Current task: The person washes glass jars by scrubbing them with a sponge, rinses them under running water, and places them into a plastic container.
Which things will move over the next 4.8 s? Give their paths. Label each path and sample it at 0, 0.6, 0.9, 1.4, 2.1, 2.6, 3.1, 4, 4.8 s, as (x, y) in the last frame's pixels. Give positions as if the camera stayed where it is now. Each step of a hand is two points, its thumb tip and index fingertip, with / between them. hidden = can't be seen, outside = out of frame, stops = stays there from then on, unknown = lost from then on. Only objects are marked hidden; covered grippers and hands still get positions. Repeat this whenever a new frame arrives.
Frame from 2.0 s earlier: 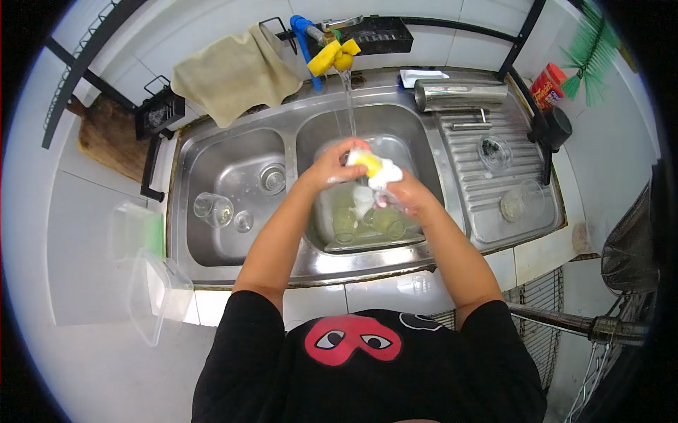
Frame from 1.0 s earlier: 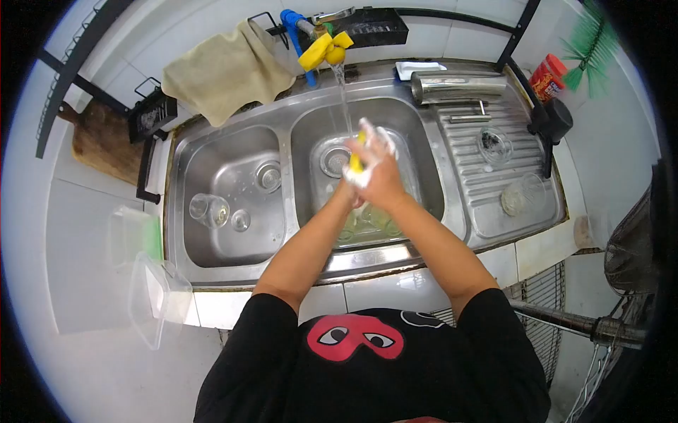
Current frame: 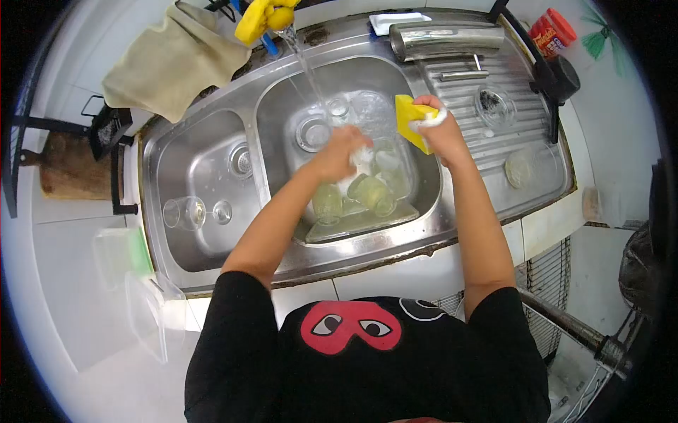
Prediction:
yellow sponge with green scouring side: (414, 122) (423, 125) (417, 143) (406, 140) (384, 185) stops
small clear glass jar: (338, 113) (338, 113) (338, 113) (342, 119) (310, 112) (316, 101) (314, 93) (316, 92) (324, 73)
small clear glass jar: (372, 195) (374, 183) (362, 175) (350, 164) stops
left hand: (352, 168)/(371, 145) (377, 203)/(385, 173) (361, 189)/(372, 162) (344, 123)/(339, 112) (287, 94)/(312, 90) (301, 85)/(320, 80) (316, 95)/(295, 76) (299, 94)/(321, 92) (309, 54)/(304, 53)
right hand: (410, 125)/(413, 106) (425, 130)/(423, 100) (420, 153)/(409, 127) (407, 162)/(402, 133) (311, 103)/(312, 88) (318, 80)/(316, 79) (328, 80)/(316, 82) (308, 100)/(308, 72) (338, 62)/(324, 70)

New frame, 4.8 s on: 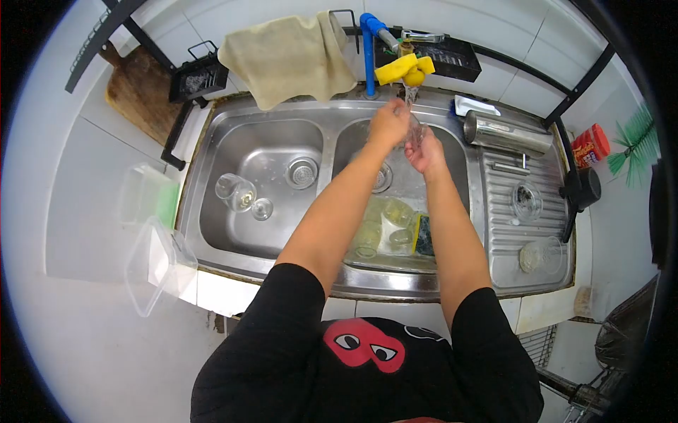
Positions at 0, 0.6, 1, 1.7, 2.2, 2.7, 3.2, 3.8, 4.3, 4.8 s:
yellow sponge with green scouring side: (423, 235) (423, 235) (423, 235) (423, 235) (423, 235) (423, 235) (423, 235) (433, 228) (464, 210) (450, 168)
small clear glass jar: (411, 130) (391, 128) (400, 135) (362, 139) (221, 176) (161, 243) (157, 246) (168, 248) stops
small clear glass jar: (397, 213) (397, 213) (397, 213) (397, 213) (397, 213) (397, 213) (397, 213) (398, 214) (387, 152) (396, 163)
left hand: (408, 110)/(402, 107) (375, 116)/(393, 121) (387, 123)/(395, 125) (357, 158)/(361, 121) (235, 194)/(205, 156) (169, 254)/(154, 235) (157, 256)/(146, 234) (392, 226)/(410, 207) (402, 162)/(392, 144) (390, 141)/(405, 149)
right hand: (423, 126)/(410, 127) (417, 118)/(409, 114) (431, 127)/(423, 125) (393, 127)/(386, 128) (400, 152)/(399, 153) (399, 163)/(398, 165) (441, 233)/(442, 207) (438, 244)/(436, 216) (462, 228)/(466, 194) (443, 178)/(453, 151)

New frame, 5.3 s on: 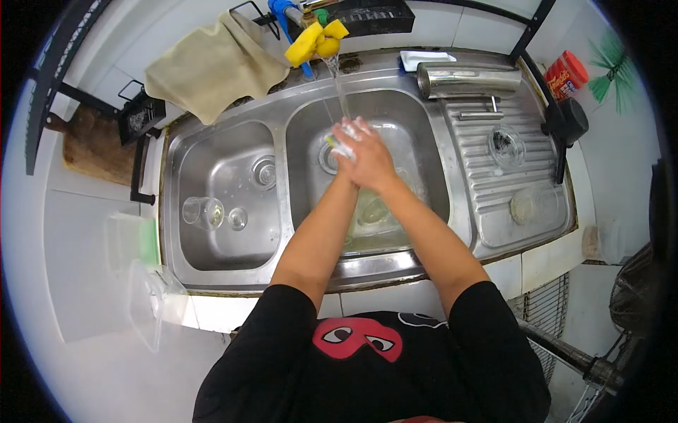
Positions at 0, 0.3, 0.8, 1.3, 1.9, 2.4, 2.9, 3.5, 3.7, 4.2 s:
yellow sponge with green scouring side: (339, 143) (347, 135) (411, 127) (368, 129) (388, 149) hidden hidden (349, 139) (348, 141) (337, 143)
small clear glass jar: (344, 148) (349, 146) (335, 110) (363, 151) (359, 146) hidden hidden (339, 167) stops
left hand: (336, 128)/(356, 117) (337, 122)/(361, 119) (362, 119)/(345, 104) (359, 126)/(373, 126) (371, 166)/(368, 141) unknown
right hand: (350, 146)/(350, 125) (355, 146)/(357, 118) (410, 129)/(416, 112) (371, 136)/(382, 111) (384, 150)/(384, 143) unknown

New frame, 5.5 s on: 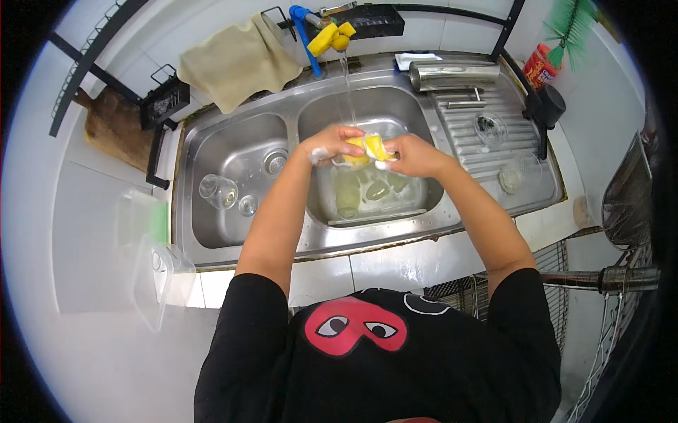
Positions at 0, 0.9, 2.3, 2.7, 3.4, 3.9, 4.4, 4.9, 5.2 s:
yellow sponge with green scouring side: (370, 149) (360, 140) (364, 137) (370, 118) (379, 143) (418, 109) (464, 148) stops
small clear glass jar: (350, 152) (344, 140) (351, 136) (354, 118) (368, 145) (366, 137) (358, 123) (349, 116) (345, 119)
left hand: (361, 153)/(368, 141) (357, 116)/(367, 132) (356, 154)/(369, 126) (359, 135)/(374, 103) (384, 147)/(385, 136) (374, 137)/(362, 124) (348, 107)/(359, 112) (337, 105)/(353, 105) (335, 106)/(348, 102)
right hand: (387, 166)/(378, 156) (377, 154)/(376, 142) (371, 153)/(366, 141) (377, 127)/(371, 119) (392, 133)/(390, 126) (435, 109)/(437, 101) (492, 139)/(492, 133) (349, 103)/(352, 99) (341, 99)/(340, 98)

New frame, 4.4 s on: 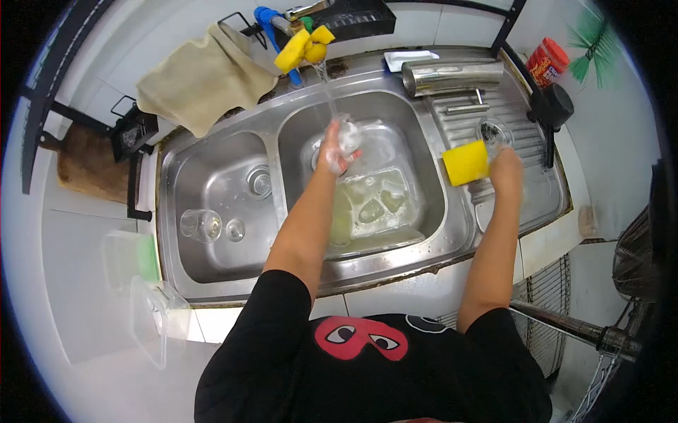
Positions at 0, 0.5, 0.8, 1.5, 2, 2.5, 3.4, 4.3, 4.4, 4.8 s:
small clear glass jar: (345, 139) (334, 132) (329, 134) (328, 125) (331, 122) (334, 133) (314, 115) (332, 111) (329, 117) (343, 104)
left hand: (332, 121)/(346, 125) (319, 121)/(338, 118) (318, 120)/(332, 115) (309, 104)/(312, 106) (313, 118)/(333, 120) (319, 120)/(334, 119) (295, 107)/(301, 102) (315, 124)/(328, 123) (314, 123)/(330, 123) (317, 89)/(319, 86)
right hand: (499, 155)/(499, 147) (334, 118)/(337, 112) (324, 111)/(323, 110) (335, 105)/(325, 106) (318, 123)/(327, 99) (344, 146)/(334, 124) (308, 105)/(327, 95) (328, 124)/(328, 98) (328, 124)/(327, 98) (358, 90)/(347, 96)

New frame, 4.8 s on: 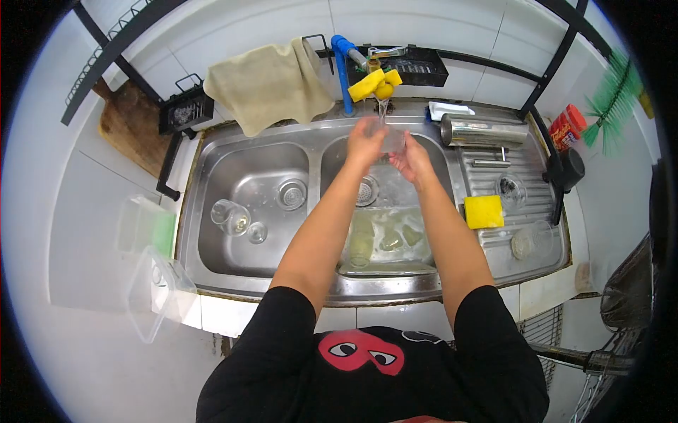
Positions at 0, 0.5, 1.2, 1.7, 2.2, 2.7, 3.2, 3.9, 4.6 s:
small clear glass jar: (390, 140) (379, 141) (376, 150) (361, 183) (122, 277) (150, 292) (157, 297) stops
clear glass jar: (361, 245) (361, 245) (361, 245) (361, 245) (361, 245) (361, 245) (361, 245) (358, 244) (386, 181)
left hand: (374, 121)/(374, 119) (353, 144)/(367, 152) (372, 143)/(365, 136) (352, 192)/(357, 161) (142, 277)/(118, 256) (160, 301)/(144, 283) (142, 276)/(128, 262) (378, 247)/(364, 222) (389, 190)/(385, 174)
right hand: (404, 130)/(393, 134) (370, 146)/(385, 126) (390, 147)/(380, 148) (383, 180)/(383, 177) (411, 208)/(408, 199) (419, 219)/(415, 208) (490, 221)/(492, 208) (468, 220)/(476, 198) (481, 219)/(480, 200)

